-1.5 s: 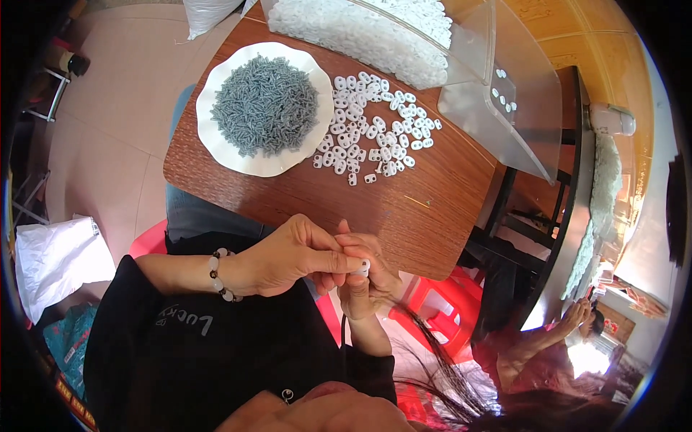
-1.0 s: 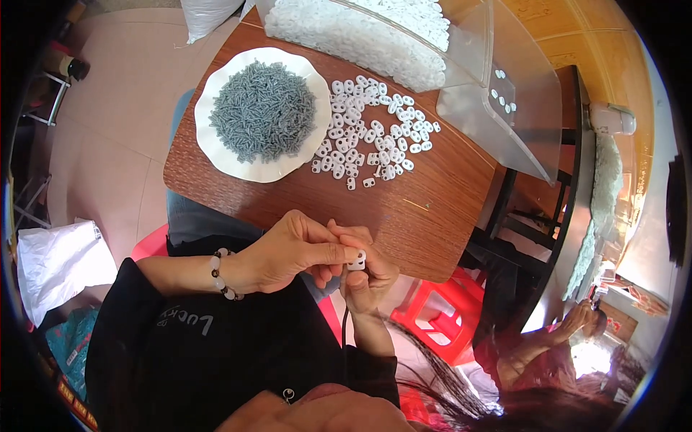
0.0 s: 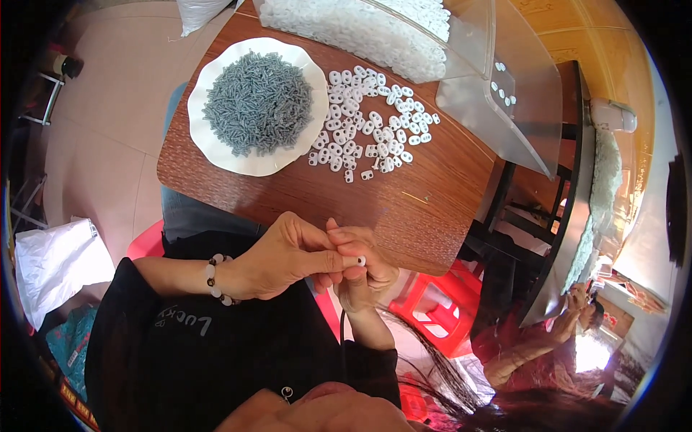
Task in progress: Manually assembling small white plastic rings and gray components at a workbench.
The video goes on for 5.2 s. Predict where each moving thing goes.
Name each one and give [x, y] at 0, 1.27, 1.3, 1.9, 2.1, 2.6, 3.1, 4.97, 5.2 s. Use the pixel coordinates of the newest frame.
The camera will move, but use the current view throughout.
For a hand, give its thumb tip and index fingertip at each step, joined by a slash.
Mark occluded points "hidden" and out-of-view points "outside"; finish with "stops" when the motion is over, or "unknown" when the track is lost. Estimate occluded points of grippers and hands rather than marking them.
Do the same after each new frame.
white two-hole plastic cord lock: [359, 261] [382, 253] [382, 253] [371, 245] [368, 244] [358, 238] [355, 231] hidden hidden
white oval plastic shell: hidden hidden hidden hidden hidden hidden hidden [388, 164] [398, 177]
left hand: [351, 261]/[352, 270] [375, 251]/[378, 258] [374, 251]/[378, 258] [360, 240]/[364, 250] [360, 242]/[360, 252] [351, 233]/[345, 249] [345, 224]/[342, 239] [305, 196]/[306, 212] [321, 198]/[320, 215]
right hand: [357, 275]/[339, 238] [398, 259]/[374, 230] [398, 259]/[373, 230] [392, 251]/[361, 225] [389, 249]/[358, 223] [381, 242]/[351, 219] [358, 241]/[347, 213] [391, 170]/[398, 162] [398, 182]/[397, 176]

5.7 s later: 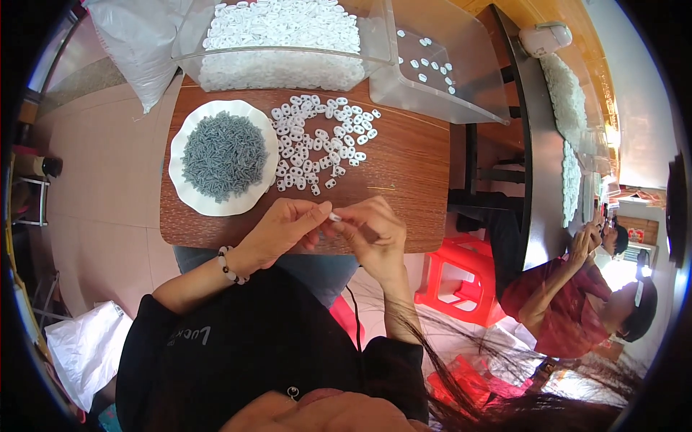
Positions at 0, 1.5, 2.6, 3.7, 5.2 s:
white oval plastic shell: [334, 217] [206, 179] [212, 185] hidden hidden
white plastic insert: [330, 184] [330, 184] [330, 184] [330, 184] [342, 214]
left hand: [327, 209]/[335, 226] [218, 181]/[215, 177] [223, 189]/[221, 187] [296, 230]/[297, 233] [301, 220]/[303, 225]
right hand: [339, 222]/[343, 212] [383, 181]/[384, 182] [357, 201]/[360, 203] [336, 208]/[336, 197] [337, 216]/[338, 211]

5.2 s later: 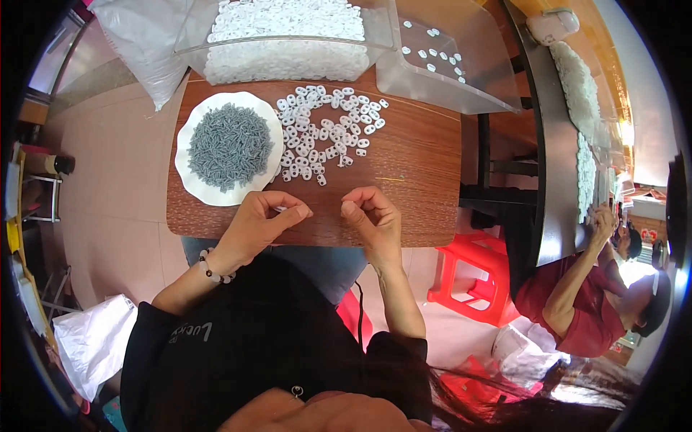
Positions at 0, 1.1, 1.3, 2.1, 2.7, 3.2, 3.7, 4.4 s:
white oval plastic shell: hidden [283, 214] [281, 215] [283, 215] [285, 219] [285, 218] [289, 213] [296, 206]
white plastic insert: [347, 203] [325, 215] [316, 217] [317, 216] [314, 218] [313, 218] [319, 211] [328, 212]
left hand: [305, 209]/[307, 215] [305, 215]/[305, 220] [303, 217]/[304, 222] [306, 218]/[304, 221] [307, 222]/[304, 223] [306, 221]/[303, 224] [294, 199]/[309, 221] [290, 205]/[304, 190]
right hand: [343, 206]/[344, 201] [327, 219]/[327, 214] [321, 220]/[320, 215] [320, 221]/[320, 217] [317, 223]/[317, 219] [315, 223]/[314, 218] [322, 215]/[318, 211] [332, 213]/[329, 209]

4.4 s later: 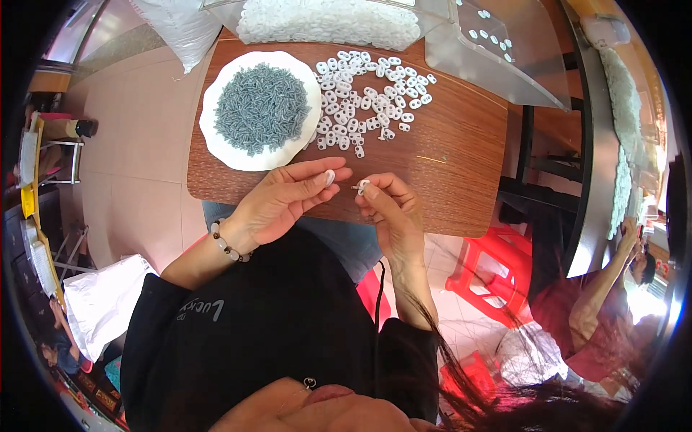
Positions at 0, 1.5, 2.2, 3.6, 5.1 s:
white oval plastic shell: [329, 177] [348, 191] [335, 181] [334, 184] [345, 218]
white plastic insert: [363, 187] [358, 189] [354, 189] [344, 185] hidden
left hand: [323, 175]/[339, 160] [341, 187]/[349, 186] [324, 179]/[336, 171] [328, 190]/[336, 174] [337, 210]/[342, 216]
right hand: [368, 189]/[365, 184] [366, 190]/[359, 188] [359, 193]/[359, 191] [345, 194]/[346, 190] [337, 239]/[335, 199]

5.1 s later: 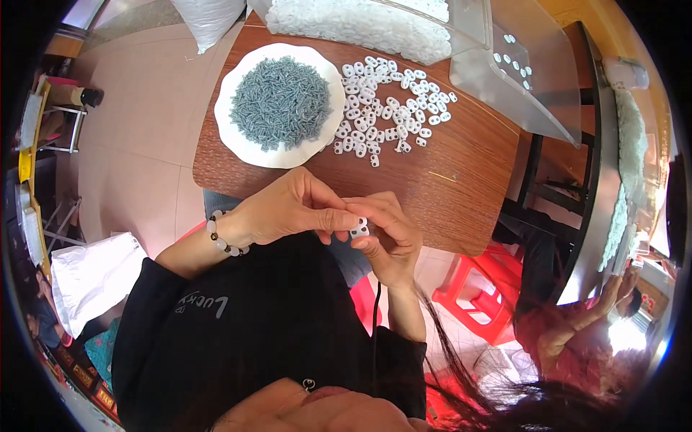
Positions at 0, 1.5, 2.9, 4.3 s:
white oval plastic shell: [359, 228] [351, 257] [365, 243] [373, 209]
left hand: [353, 220]/[355, 226] [353, 255]/[349, 263] [362, 240]/[359, 252] [367, 209]/[370, 224]
right hand: [350, 249]/[350, 208] [340, 273]/[349, 233] [350, 249]/[357, 219] [359, 223]/[369, 188]

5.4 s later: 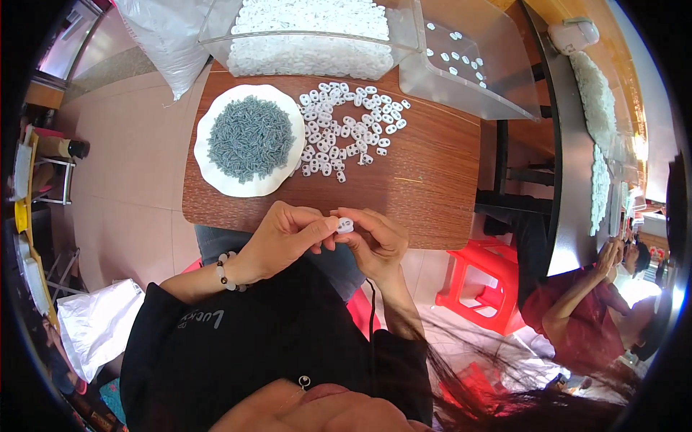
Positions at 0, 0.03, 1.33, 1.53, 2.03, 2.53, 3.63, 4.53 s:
white plastic insert: [381, 151] [381, 151] [381, 151] hidden hidden hidden hidden [380, 207]
white oval plastic shell: [368, 159] [368, 159] [368, 159] [368, 159] [368, 159] [363, 159] [338, 211] hidden
left hand: [333, 223]/[339, 240] [333, 223]/[339, 241] [299, 204]/[311, 214] [303, 206]/[316, 216] [309, 210]/[320, 218] [315, 209]/[324, 219] [337, 209]/[338, 218] [269, 158]/[266, 150]
right hand: [337, 234]/[342, 209] [337, 234]/[342, 209] [404, 141]/[408, 139] [381, 167]/[382, 160] [373, 166]/[376, 158] [374, 164]/[375, 156] [341, 221]/[342, 201] [384, 207]/[384, 204]

